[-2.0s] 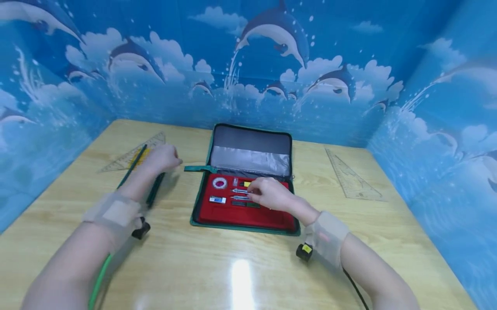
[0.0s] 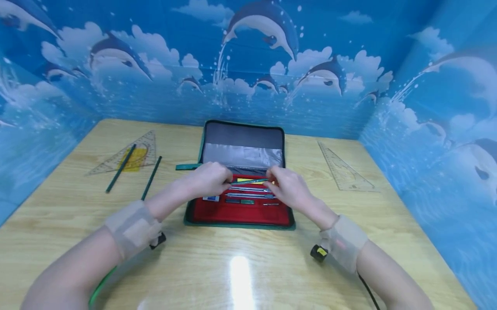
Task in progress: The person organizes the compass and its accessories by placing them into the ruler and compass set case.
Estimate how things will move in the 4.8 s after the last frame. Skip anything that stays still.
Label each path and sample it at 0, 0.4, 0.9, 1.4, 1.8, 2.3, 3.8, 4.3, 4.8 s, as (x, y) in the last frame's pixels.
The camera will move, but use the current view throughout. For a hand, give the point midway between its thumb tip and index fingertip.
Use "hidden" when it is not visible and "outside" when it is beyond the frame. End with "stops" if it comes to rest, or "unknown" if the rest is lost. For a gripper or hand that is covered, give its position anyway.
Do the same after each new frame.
green pencil: (245, 182) (244, 198) (242, 214) (240, 215) (240, 208) stops
green pencil: (151, 177) (151, 177) (151, 177) (151, 177) (151, 177) hidden (238, 182) (243, 196) (243, 207)
left hand: (228, 189) (233, 201) (223, 213) (219, 216) (211, 192) unknown
right hand: (265, 181) (263, 204) (272, 218) (270, 219) (267, 218) (266, 218) (263, 180) (269, 194) (268, 210)

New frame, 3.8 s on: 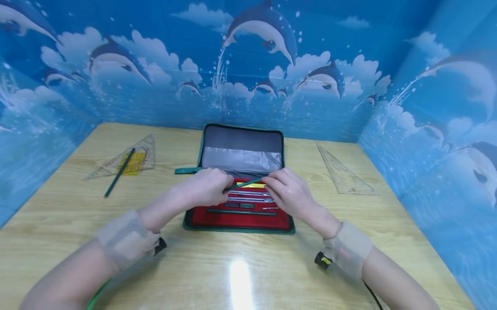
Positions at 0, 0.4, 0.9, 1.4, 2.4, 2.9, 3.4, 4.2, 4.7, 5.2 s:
green pencil: (238, 186) (243, 200) (243, 212) (241, 217) stops
green pencil: (120, 172) (120, 172) (120, 172) (120, 172) (120, 172) (129, 166) (137, 161) (228, 184) (242, 206) (242, 216)
left hand: (225, 195) (232, 205) (221, 216) (214, 216) (204, 196) unknown
right hand: (263, 184) (269, 198) (268, 214) (266, 220) (267, 218) (270, 211) (273, 209) (274, 192) (268, 205) (262, 218)

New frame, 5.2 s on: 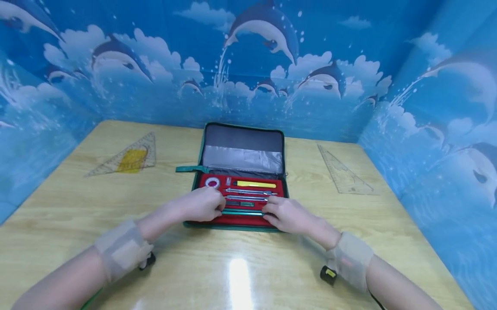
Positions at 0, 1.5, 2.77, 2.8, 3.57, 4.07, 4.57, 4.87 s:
yellow plastic stencil: (132, 160) (132, 160) (133, 157) (133, 157) (142, 159) (166, 147) (222, 148) (235, 147)
clear set square with protractor: (132, 158) (132, 158) (132, 158) (132, 158) (147, 161) stops
left hand: (221, 216) (218, 213) (127, 161) (127, 161) (133, 169) (156, 143) (213, 144) (227, 144)
right hand: (262, 217) (262, 225) (265, 222) (265, 222) (266, 222) (265, 208) (258, 155) (251, 146)

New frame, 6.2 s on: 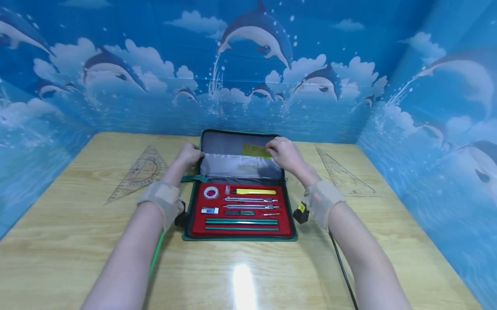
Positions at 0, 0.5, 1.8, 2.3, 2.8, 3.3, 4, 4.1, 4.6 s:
yellow plastic stencil: (257, 151) (256, 145) (256, 165) stops
left hand: (199, 150) (198, 144) (199, 143) (199, 144) (178, 154) (142, 170) (137, 170) (135, 169) (153, 149)
right hand: (265, 149) (265, 143) (262, 156) (265, 160) stops

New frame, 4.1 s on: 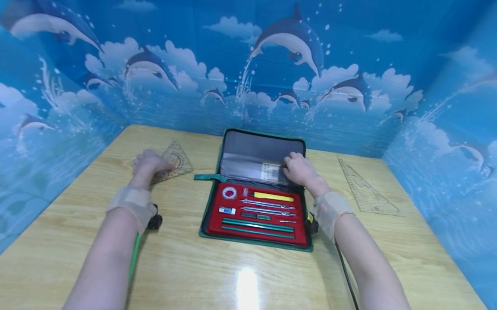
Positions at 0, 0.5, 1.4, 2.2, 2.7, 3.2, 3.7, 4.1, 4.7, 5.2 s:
clear printed template ruler: (169, 164) (172, 159) (260, 167) (272, 168) (275, 168) (276, 160) (269, 142) (262, 146) (252, 152) (245, 163)
left hand: (160, 162) (179, 144) (255, 159) (218, 154) stops
right hand: (285, 166) (285, 167) (264, 157) (287, 164) (291, 165) (291, 157) (284, 141) (276, 144) (265, 149) (260, 160)

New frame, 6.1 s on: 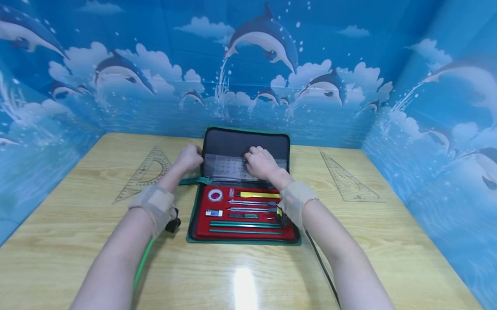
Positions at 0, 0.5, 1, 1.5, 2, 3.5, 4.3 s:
left hand: (200, 156) (200, 158) (201, 161) (203, 160) (202, 162) (202, 166) (201, 166)
right hand: (245, 161) (247, 163) (248, 164) (292, 165) (330, 169) (342, 186) (339, 189)

